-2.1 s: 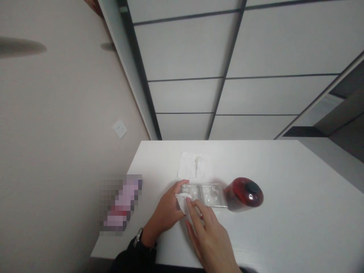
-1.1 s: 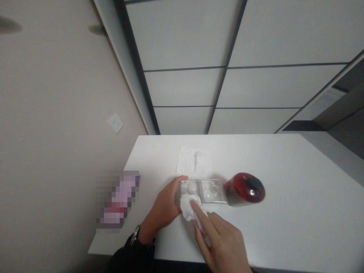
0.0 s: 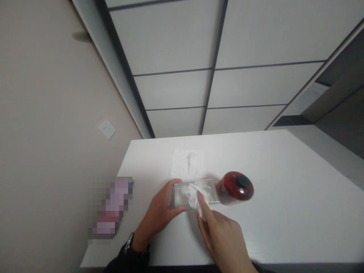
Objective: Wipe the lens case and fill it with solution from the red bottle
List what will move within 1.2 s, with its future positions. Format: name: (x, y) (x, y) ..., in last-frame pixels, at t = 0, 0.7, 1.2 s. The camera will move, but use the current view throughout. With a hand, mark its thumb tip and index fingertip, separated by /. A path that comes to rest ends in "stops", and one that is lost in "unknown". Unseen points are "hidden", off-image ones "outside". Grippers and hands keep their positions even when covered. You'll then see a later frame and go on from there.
crumpled white tissue: (196, 197) (278, 202) (286, 198)
left hand: (183, 207)/(180, 182) (182, 207)/(179, 182) (193, 213)/(186, 174)
right hand: (201, 216)/(196, 196) (283, 218)/(279, 209) unknown

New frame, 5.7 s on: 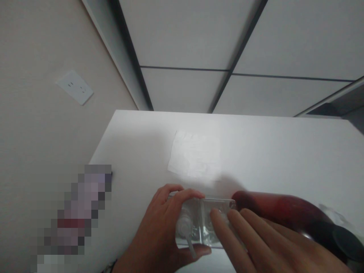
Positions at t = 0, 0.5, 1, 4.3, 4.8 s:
red bottle with black cap: (296, 216) (296, 216) (296, 216) (304, 228) (312, 244)
left hand: (197, 242)/(202, 202) (197, 243)/(201, 200) (197, 243)/(202, 200) (191, 238)/(202, 204) (188, 238)/(200, 204)

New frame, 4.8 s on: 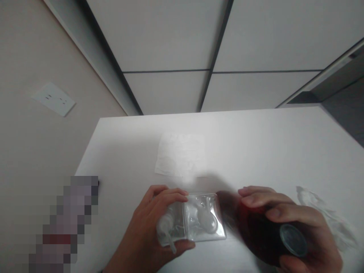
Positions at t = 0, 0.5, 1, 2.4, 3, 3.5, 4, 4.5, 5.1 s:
red bottle with black cap: (262, 225) (263, 227) (265, 226) (268, 228) (272, 227) (270, 228) (266, 227) stops
left hand: (179, 238)/(185, 203) (181, 238)/(185, 202) (181, 242)/(184, 203) (162, 249)/(152, 180) (169, 170)/(190, 185) (146, 172)/(176, 182) (117, 159)/(134, 150) (121, 154)/(124, 155) (123, 152)/(129, 153)
right hand: (281, 254)/(268, 223) (294, 259)/(269, 222) outside/(286, 214) (285, 258)/(275, 210) (285, 255)/(257, 209) (299, 261)/(255, 211) (295, 254)/(253, 214) (302, 259)/(253, 212) (296, 254)/(251, 214)

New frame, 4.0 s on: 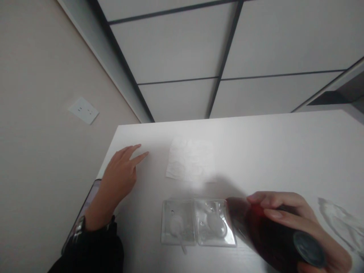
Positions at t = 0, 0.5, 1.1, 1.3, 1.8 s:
left hand: (133, 162)/(147, 154) (136, 157)/(139, 159) (138, 155)/(143, 156) (135, 166)/(143, 158) (148, 167)/(155, 162)
right hand: (305, 261)/(262, 219) (312, 266)/(262, 218) (307, 262)/(260, 220) (303, 261)/(261, 218) (303, 263)/(263, 221)

